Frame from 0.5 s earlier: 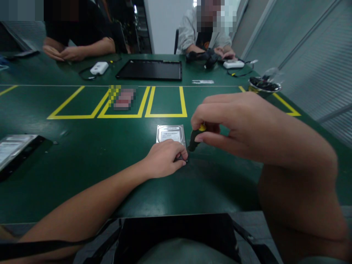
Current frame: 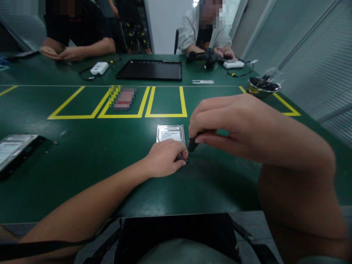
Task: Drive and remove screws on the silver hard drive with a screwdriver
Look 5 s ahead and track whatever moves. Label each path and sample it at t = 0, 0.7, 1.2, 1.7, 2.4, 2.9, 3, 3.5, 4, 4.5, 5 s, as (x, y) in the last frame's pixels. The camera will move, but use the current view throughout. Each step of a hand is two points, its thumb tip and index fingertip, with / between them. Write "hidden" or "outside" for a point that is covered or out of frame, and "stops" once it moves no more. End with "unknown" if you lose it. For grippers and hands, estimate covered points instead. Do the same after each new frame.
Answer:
right hand: (201, 138)/(195, 143) (203, 133)/(194, 135) (201, 133)/(190, 137) (202, 137)/(190, 139) (205, 135)/(191, 133) (199, 135)/(191, 134) (200, 135)/(189, 130) (199, 136)/(191, 134) (205, 133)/(193, 133) (199, 133)/(200, 137) (204, 135)/(195, 136)

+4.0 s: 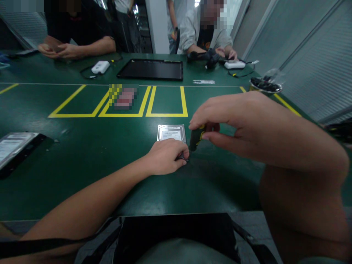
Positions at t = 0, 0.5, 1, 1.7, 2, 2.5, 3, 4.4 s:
right hand: (207, 133)/(195, 133) (202, 132)/(203, 137) (206, 135)/(197, 136) (204, 135)/(196, 135) (201, 138)/(197, 131) (202, 138)/(199, 135) (204, 137)/(198, 140) (203, 140)/(197, 142)

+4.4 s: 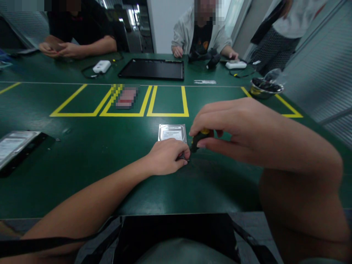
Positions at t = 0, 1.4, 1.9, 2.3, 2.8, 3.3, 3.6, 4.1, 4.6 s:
black and yellow screwdriver: (196, 142) (188, 137) (247, 106) (210, 119) (205, 128) stops
left hand: (185, 160)/(184, 158) (184, 163)/(181, 155) (182, 165)/(180, 151) (182, 164)/(180, 151) (183, 165)/(182, 151) (181, 165)/(183, 150) (182, 166)/(184, 150) (198, 147)/(187, 119) (181, 157)/(187, 125)
right hand: (203, 141)/(196, 143) (185, 142)/(175, 138) (235, 109)/(245, 102) (212, 126)/(207, 125) (200, 136)/(203, 135) (201, 138)/(202, 132) (201, 138)/(202, 131) (198, 140)/(201, 129) (197, 140)/(201, 127)

